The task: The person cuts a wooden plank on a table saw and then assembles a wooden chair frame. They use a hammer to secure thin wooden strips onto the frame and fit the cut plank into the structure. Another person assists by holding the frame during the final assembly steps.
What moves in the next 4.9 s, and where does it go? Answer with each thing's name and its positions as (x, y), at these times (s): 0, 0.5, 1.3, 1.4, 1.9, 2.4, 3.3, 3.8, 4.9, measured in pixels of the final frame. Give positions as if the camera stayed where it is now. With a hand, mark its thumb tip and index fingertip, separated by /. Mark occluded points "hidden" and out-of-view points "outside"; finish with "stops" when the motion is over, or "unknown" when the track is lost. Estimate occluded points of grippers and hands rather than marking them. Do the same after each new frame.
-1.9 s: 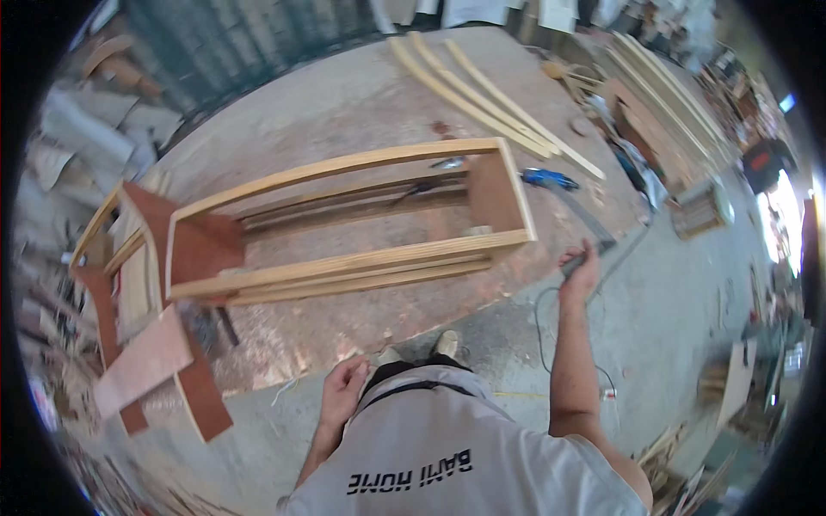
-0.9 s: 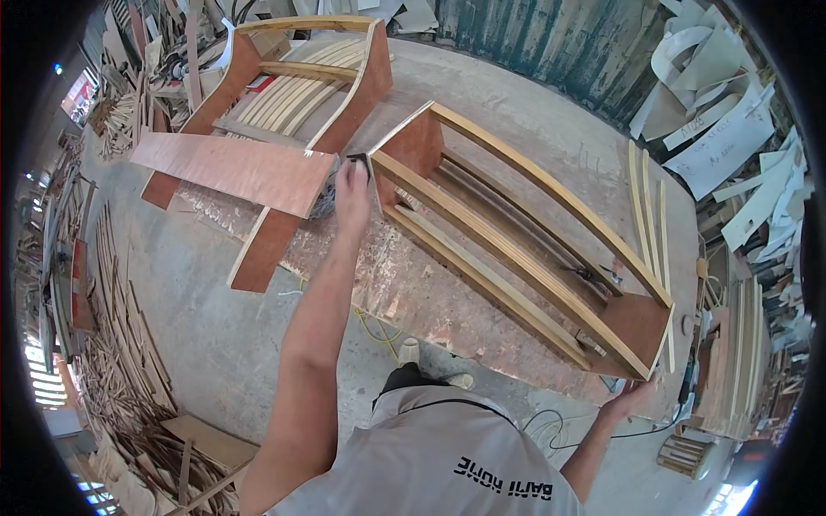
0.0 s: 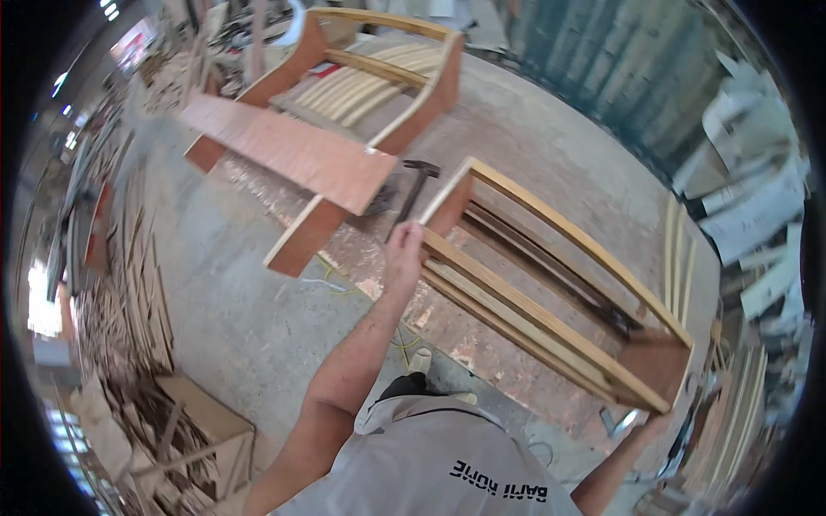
reddish plywood plank: (292, 151) (292, 151) (240, 152) (203, 156) (136, 160) (104, 110) (136, 146) (136, 122) (115, 107)
long wooden box frame: (549, 290) (421, 205) (421, 205) (421, 205) hidden hidden hidden hidden hidden
left hand: (415, 224)/(423, 229) (268, 175)/(277, 182) (244, 188)/(276, 179) (204, 200)/(238, 186) (153, 208)/(167, 201) (123, 181)/(126, 178) (127, 154)/(130, 163) (125, 137)/(125, 147) (132, 84)/(130, 84)
right hand: (674, 409)/(669, 402) (491, 416)/(486, 418) (403, 220)/(400, 229) (370, 217)/(372, 227) (221, 203)/(234, 210) (196, 180)/(205, 183) (157, 117)/(157, 123) (157, 96)/(156, 104) (147, 84)/(147, 89)

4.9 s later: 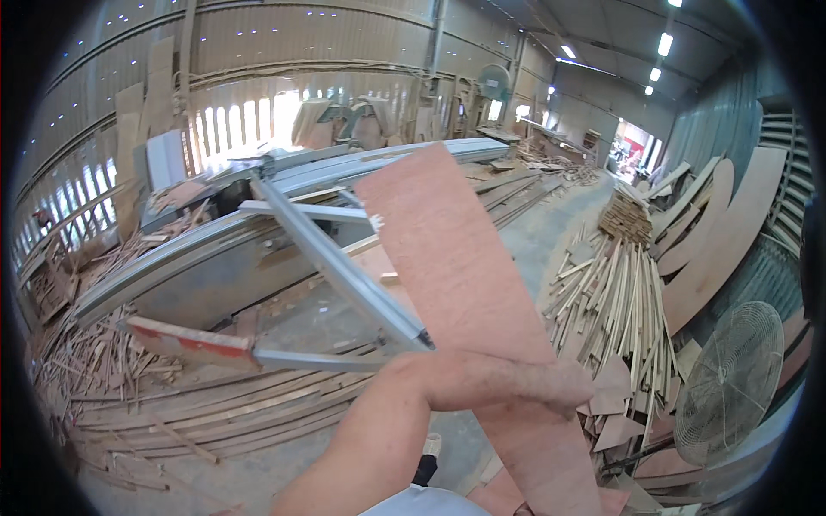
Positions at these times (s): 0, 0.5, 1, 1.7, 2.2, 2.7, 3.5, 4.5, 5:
reddish plywood plank: (471, 316) (554, 314) (565, 259) (511, 216) (489, 195) (445, 176) (366, 116) (319, 164) (307, 227)
left hand: (563, 416)/(566, 400) (561, 291)/(544, 280) (509, 237)/(497, 238) (473, 222)/(465, 234) (490, 218)/(485, 216) (459, 199)/(454, 198) (394, 138)/(390, 123) (356, 152)/(338, 169) (340, 222)/(341, 229)
right hand: (556, 470)/(543, 457) (598, 383)/(583, 371) (581, 269)/(564, 270) (530, 209)/(524, 218) (489, 185)/(483, 186) (443, 168)/(438, 168) (369, 86)/(372, 85) (319, 151)/(310, 143) (305, 161)/(304, 158)

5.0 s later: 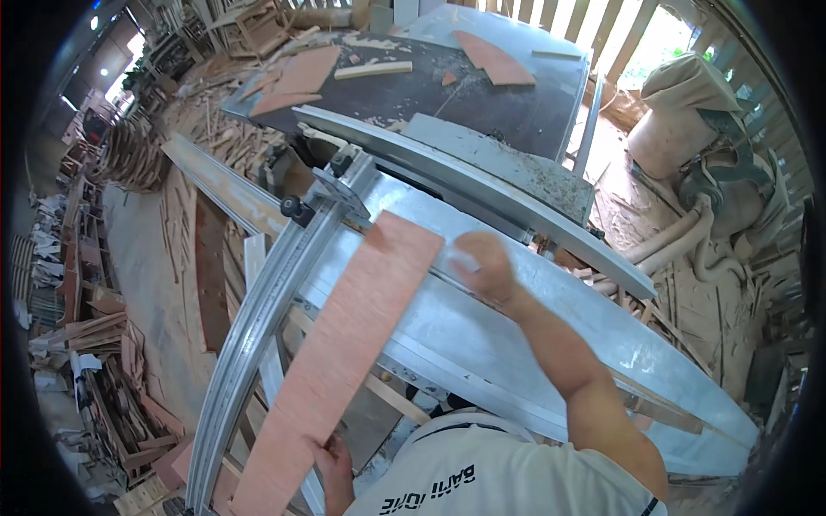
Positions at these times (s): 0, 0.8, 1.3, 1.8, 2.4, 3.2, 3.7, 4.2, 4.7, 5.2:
reddish plywood plank: (333, 355) (342, 354) (330, 408) stops
saw rip fence: (490, 181) (474, 193) (470, 188) (495, 192) (489, 163) (657, 176) (666, 222) (663, 254) hidden hidden
metal flip stop with black knob: (329, 196) (329, 196) (329, 196) (329, 196) (329, 196) (329, 196) (337, 191) (323, 202) (344, 184) (355, 166)
sliding saw table with crosscut fence: (426, 322) (426, 322) (426, 322) (426, 322) (426, 322) (426, 322) (426, 322) (426, 322) (426, 322) (400, 321)
left hand: (304, 439)/(323, 430) (364, 338)/(370, 344) (440, 248)/(442, 253) (438, 137)/(403, 153) (456, 131)/(418, 132) (401, 196)/(380, 179) (313, 192)/(305, 188) (294, 205)/(278, 202) (316, 191)/(293, 189) (197, 363)/(197, 366)
right hand: (461, 258)/(465, 247) (589, 250)/(587, 248) (615, 245)/(616, 255) (624, 264)/(626, 263) (624, 240)/(625, 246) (695, 170)/(692, 163) (724, 211)/(718, 201) (686, 262)/(678, 260) (356, 143)/(357, 148) (333, 147)/(332, 154)

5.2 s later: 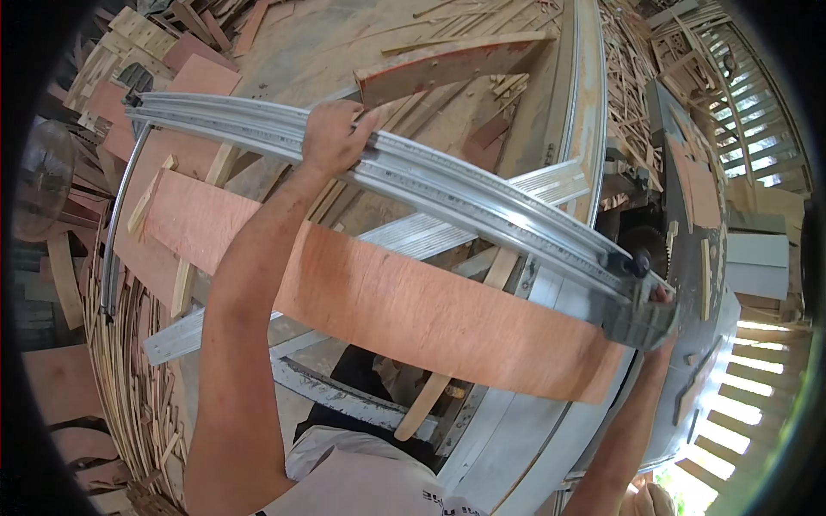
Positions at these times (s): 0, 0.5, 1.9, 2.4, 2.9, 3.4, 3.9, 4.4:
metal flip stop with black knob: (640, 307) (547, 242) (355, 177) (364, 186) (374, 192) (373, 197) (375, 197) (380, 197)
sliding saw table with crosscut fence: (523, 419) (507, 418) (495, 424) (494, 428) (500, 428) (504, 427) stops
left hand: (384, 117)/(374, 111) (374, 107)/(375, 109) (290, 109)/(299, 127) (299, 108)/(314, 115) (324, 115)/(329, 123) (323, 114)/(327, 121) stops
right hand: (664, 293)/(653, 281) (563, 238)/(575, 213) (380, 167)/(392, 147) (387, 166)/(398, 151) (400, 170)/(408, 151) stops

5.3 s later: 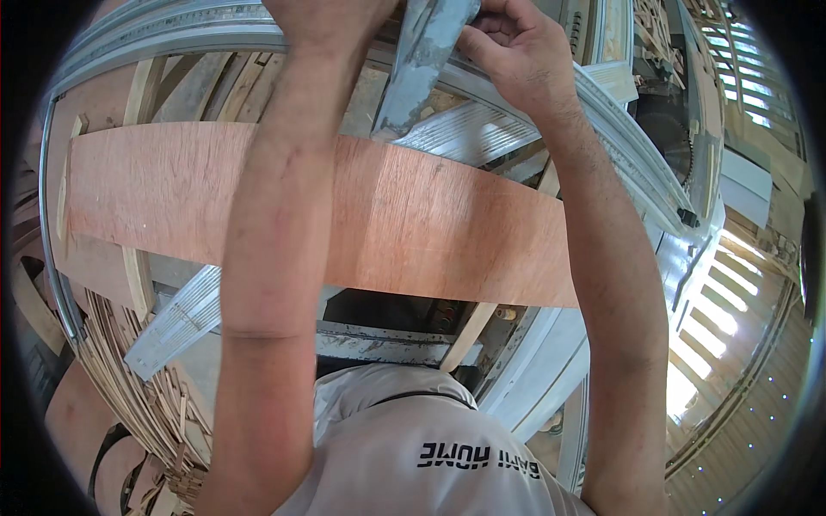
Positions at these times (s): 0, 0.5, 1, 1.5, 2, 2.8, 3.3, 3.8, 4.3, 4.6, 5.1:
reddish plywood plank: (348, 213) (348, 213) (462, 232) (470, 209) (498, 164) (511, 158) (520, 144) (530, 163) (505, 163) (517, 169) (523, 166)
metal flip stop with black knob: (426, 54) (448, 73) (322, 44) outside outside stops
sliding saw table with crosscut fence: (549, 348) (549, 348) (549, 348) (549, 348) (549, 348) (554, 304) (548, 304) (564, 306) (566, 300) stops
left hand: outside outside (300, 31)/outside (323, 37)/(312, 18) (356, 211)/(428, 189) (539, 152)/(580, 84) (534, 134)/(571, 69) (537, 148)/(573, 88) (404, 181)/(413, 187) (390, 174)/(402, 170) (437, 205)/(420, 183)
right hand: (448, 31)/(461, 8) (458, 44)/(467, 17) (483, 206)/(493, 185) (483, 274)/(442, 256) (534, 239)/(508, 221) (406, 367)/(420, 354) (395, 310)/(402, 303) (395, 322)/(396, 317) (616, 277)/(597, 277) (614, 264)/(598, 262) (615, 262)/(599, 263)

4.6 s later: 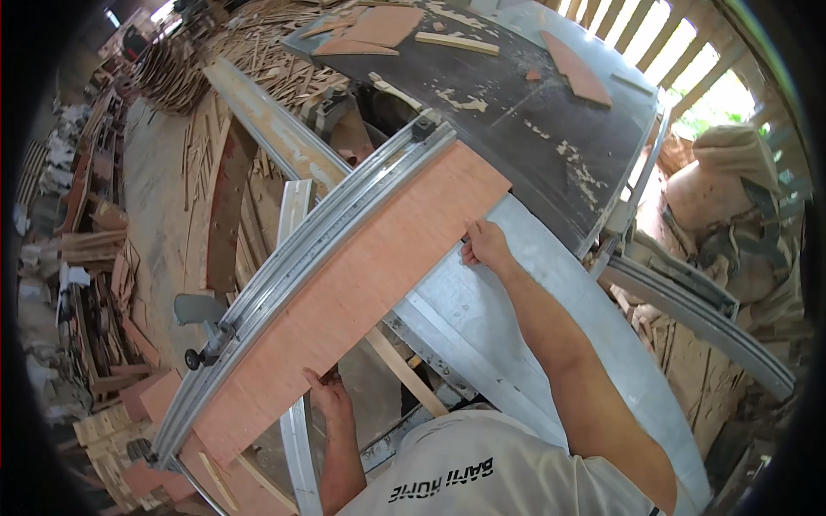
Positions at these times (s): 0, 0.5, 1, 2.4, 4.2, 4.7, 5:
reddish plywood plank: (355, 286) (351, 285) (344, 264) (307, 215) (239, 255) (84, 146) (55, 129)
metal flip stop with black knob: (203, 328) (203, 328) (195, 310) (175, 261) (191, 230) (191, 230) hidden
sliding saw table with crosscut fence: (465, 290) (465, 290) (448, 269) (391, 219) (356, 173) stops
left hand: (302, 370)/(315, 358) (324, 361)/(317, 359) (304, 274)/(263, 260) (268, 226)/(234, 213) (235, 269)/(251, 262) (57, 264)/(60, 230) (176, 313)/(188, 301)
right hand: (470, 221)/(466, 235) (465, 221)/(463, 237) (451, 208)/(449, 223) (403, 161)/(404, 178) (343, 211)/(338, 190) (136, 138)/(125, 107) (63, 212)/(83, 194)

